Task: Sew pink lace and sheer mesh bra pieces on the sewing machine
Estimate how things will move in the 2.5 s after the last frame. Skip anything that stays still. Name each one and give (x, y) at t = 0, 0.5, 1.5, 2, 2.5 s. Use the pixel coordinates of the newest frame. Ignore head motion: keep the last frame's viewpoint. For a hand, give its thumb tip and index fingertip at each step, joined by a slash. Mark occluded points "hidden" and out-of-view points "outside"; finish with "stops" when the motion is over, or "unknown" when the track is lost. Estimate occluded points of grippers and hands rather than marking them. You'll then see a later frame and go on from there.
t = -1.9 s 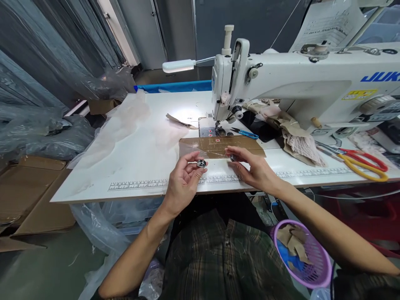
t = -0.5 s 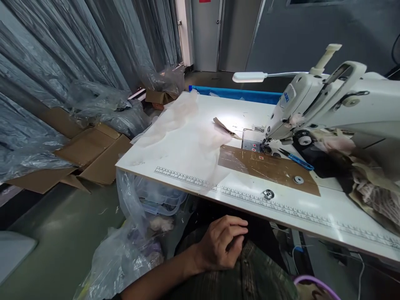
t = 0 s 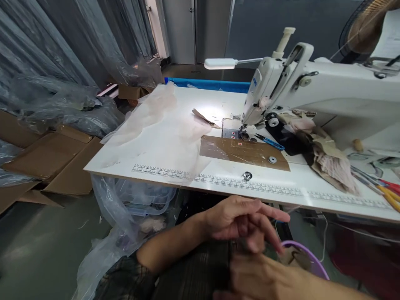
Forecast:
shiny metal bobbin case: (248, 176) (248, 176) (208, 219) (212, 220) (213, 208)
bobbin wound with white thread: hidden (361, 213) (220, 222) (216, 219) hidden
left hand: (262, 206)/(292, 224) (255, 241)/(268, 230) (211, 228)/(209, 218) (217, 229)/(216, 215) (216, 212)/(211, 205)
right hand: outside (353, 211)/(316, 193) (222, 228)/(218, 222) (215, 225)/(220, 221) (225, 210)/(224, 213)

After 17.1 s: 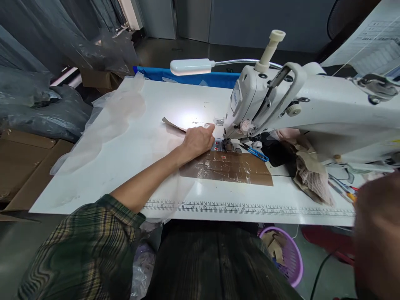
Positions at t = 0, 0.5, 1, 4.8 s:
left hand: (211, 139)/(212, 139) (212, 131)/(210, 133) (219, 146)/(218, 146) (207, 129)/(204, 132)

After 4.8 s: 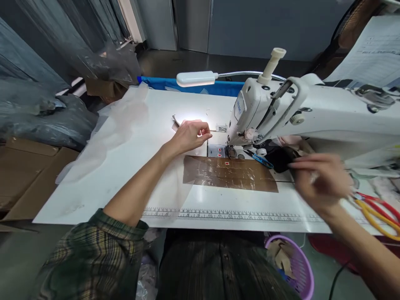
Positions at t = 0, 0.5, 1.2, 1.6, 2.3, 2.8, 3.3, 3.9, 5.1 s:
beige fabric scrap: (177, 123) (196, 138) (210, 147) (224, 150) (229, 165) (226, 162) (226, 150) (225, 141) (221, 134)
left hand: (211, 136)/(208, 139) (199, 121)/(196, 127) (197, 124)/(194, 129) (192, 126)/(196, 123) (225, 162)/(226, 154) (223, 159)/(226, 150) (224, 157)/(225, 158) (221, 150)/(224, 151) (221, 148)/(221, 149)
right hand: (281, 170)/(270, 172) (194, 157)/(195, 153) (210, 169)/(205, 164) (223, 173)/(218, 164) (235, 176)/(226, 172) (233, 175)/(224, 169) (236, 173)/(226, 167) (238, 171)/(227, 166) (242, 168)/(233, 164)

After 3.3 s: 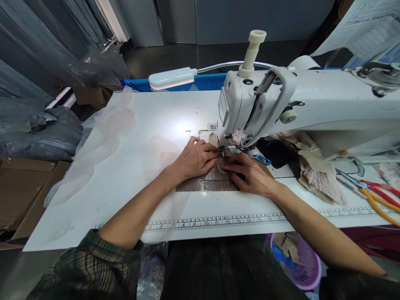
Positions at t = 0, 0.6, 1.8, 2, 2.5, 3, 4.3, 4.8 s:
beige fabric scrap: (217, 152) (215, 143) (212, 134) (212, 133) (209, 130) (206, 130) (203, 139) (203, 139)
sheer pale pink mesh piece: (168, 197) (168, 197) (168, 197) (168, 197) (168, 197) (168, 197) (200, 185) (203, 182)
left hand: (216, 159)/(219, 159) (214, 152)/(217, 152) (213, 150)/(214, 150) (213, 148)/(212, 150) (210, 145)/(211, 142) (208, 143)/(209, 134) (198, 183)/(193, 158) (220, 197)/(225, 185)
right hand: (231, 175)/(220, 169) (233, 173)/(221, 168) (237, 169)/(227, 165) stops

